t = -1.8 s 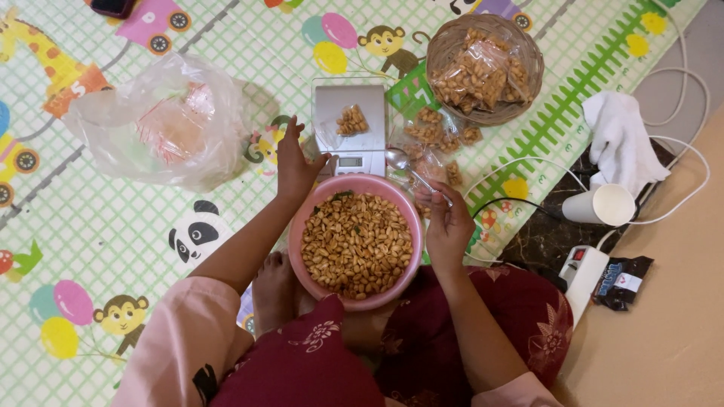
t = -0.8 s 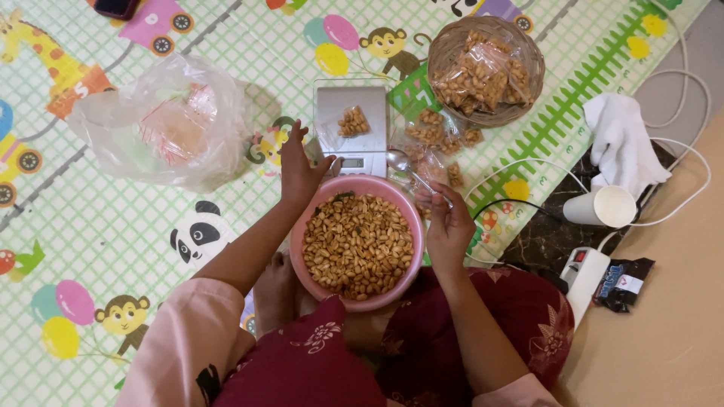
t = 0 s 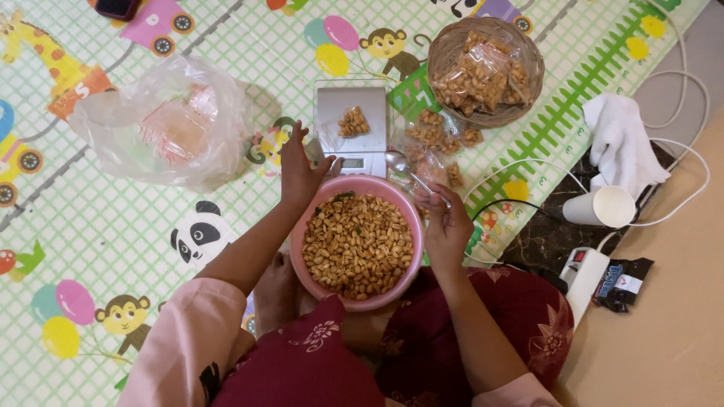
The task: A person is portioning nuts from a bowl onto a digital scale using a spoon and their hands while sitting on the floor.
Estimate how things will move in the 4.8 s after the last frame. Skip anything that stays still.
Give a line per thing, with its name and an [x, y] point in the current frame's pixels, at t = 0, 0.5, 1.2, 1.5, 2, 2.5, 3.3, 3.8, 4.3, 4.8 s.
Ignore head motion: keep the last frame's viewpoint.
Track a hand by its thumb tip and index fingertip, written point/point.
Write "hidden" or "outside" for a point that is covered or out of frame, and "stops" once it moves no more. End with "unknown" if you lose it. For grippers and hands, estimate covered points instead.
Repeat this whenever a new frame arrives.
metal spoon: [413, 175] [408, 200] [398, 225] [398, 226] [398, 225] [394, 218] [394, 226] [391, 228] [391, 228] [390, 222]
left hand: [333, 158]/[295, 123] [333, 158]/[294, 122] [331, 159]/[293, 123] [332, 159]/[294, 122] [333, 159]/[294, 122] [332, 158]/[294, 122] [332, 160]/[295, 122] [332, 159]/[295, 123] [332, 160]/[294, 122] [354, 109]/[325, 60]
right hand: [440, 195]/[431, 184] [439, 199]/[428, 201] [421, 201]/[411, 218] [420, 202]/[411, 218] [419, 201]/[411, 218] [428, 202]/[409, 200] [414, 204]/[403, 206] [403, 205]/[397, 210] stops

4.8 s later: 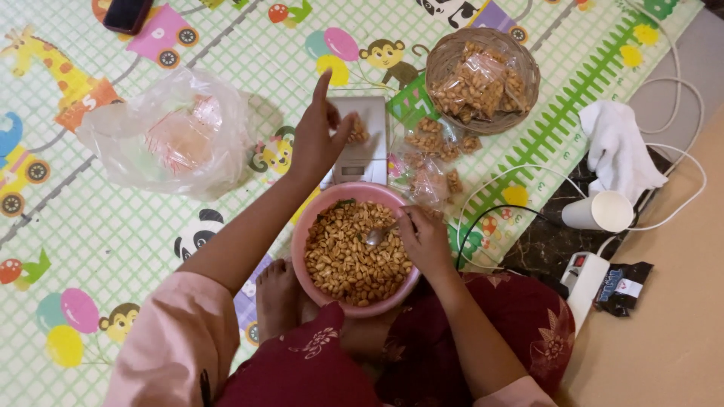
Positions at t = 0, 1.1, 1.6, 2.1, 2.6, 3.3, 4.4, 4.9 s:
left hand: [354, 118]/[325, 72] [326, 176]/[315, 160] [329, 179]/[312, 160] [330, 179]/[311, 160] [304, 123]/[279, 92] [319, 124]/[291, 93] [327, 150]/[304, 123] [327, 160]/[312, 151]

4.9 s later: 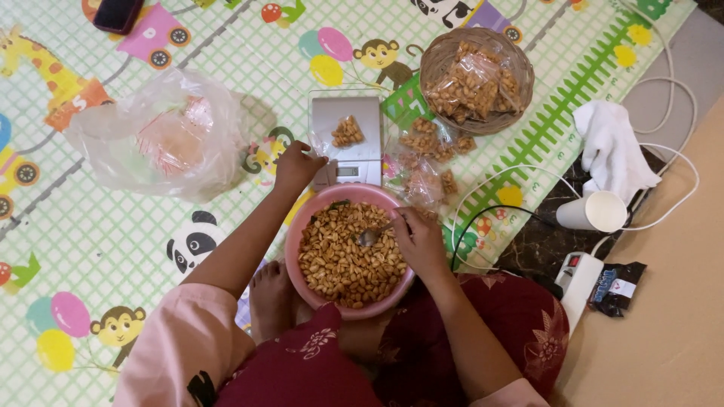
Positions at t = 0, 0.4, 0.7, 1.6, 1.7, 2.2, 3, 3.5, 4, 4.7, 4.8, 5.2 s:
small clear bag of nuts: [344, 133] [344, 133] [343, 133] [346, 176] [350, 191] [372, 224] [390, 237] [389, 240] [380, 245] [374, 244] [363, 246] [358, 258]
left hand: [323, 161]/[308, 152] [326, 159]/[313, 159] [324, 159]/[319, 161] [324, 169]/[326, 170] [337, 186]/[336, 186] [358, 222]/[360, 227] [375, 244]/[372, 243] [377, 245]/[374, 234] [388, 266]/[377, 211] [373, 263]/[369, 226] [375, 267]/[371, 227] [372, 280]/[366, 240]
right hand: [396, 215]/[393, 218] [395, 216]/[391, 217] [394, 215]/[391, 217] [398, 214]/[401, 207] [397, 214]/[400, 205] [370, 251]/[402, 193] [376, 249]/[398, 210] [377, 246]/[394, 210] [372, 259]/[376, 227] [382, 257]/[386, 218] [397, 233]/[403, 213] [404, 230]/[409, 213]

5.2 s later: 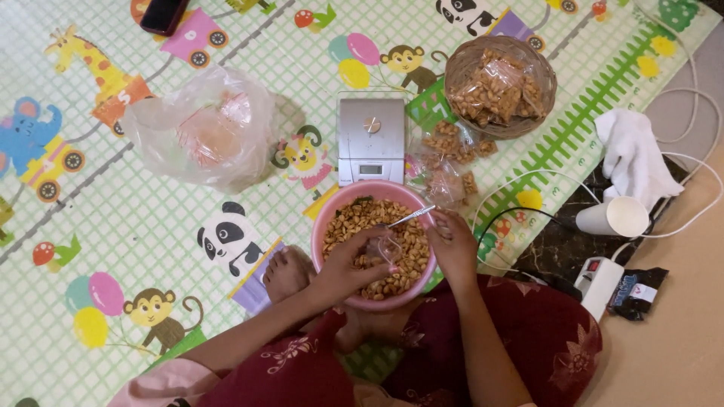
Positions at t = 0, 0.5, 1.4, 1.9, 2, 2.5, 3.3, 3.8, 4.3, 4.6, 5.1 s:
metal spoon: [407, 218] [403, 221] [392, 221] [395, 219] [395, 219] [396, 220] [396, 221] [395, 221] [396, 221] [404, 220] [385, 223]
small clear bag of nuts: [384, 250] [371, 237] [372, 238] [372, 235] [372, 235] [372, 235] [371, 236] [370, 236] [371, 236] [364, 233] [351, 220]
left hand: [397, 272]/[391, 233] [381, 252]/[367, 219] [383, 248]/[373, 220] [384, 248]/[369, 219] [383, 248]/[369, 219] [383, 248]/[369, 218] [380, 250]/[368, 220] [381, 249]/[368, 220] [381, 250]/[369, 221] [373, 242]/[360, 215] [359, 228]/[342, 204]
right hand: [426, 228]/[431, 212] [422, 225]/[424, 208] [408, 226]/[400, 219] [411, 223]/[403, 218] [411, 224]/[403, 217] [415, 223]/[405, 218] [414, 222]/[405, 218] [415, 223]/[405, 219] [415, 223]/[405, 219] [426, 217]/[416, 214] [406, 227]/[396, 224]

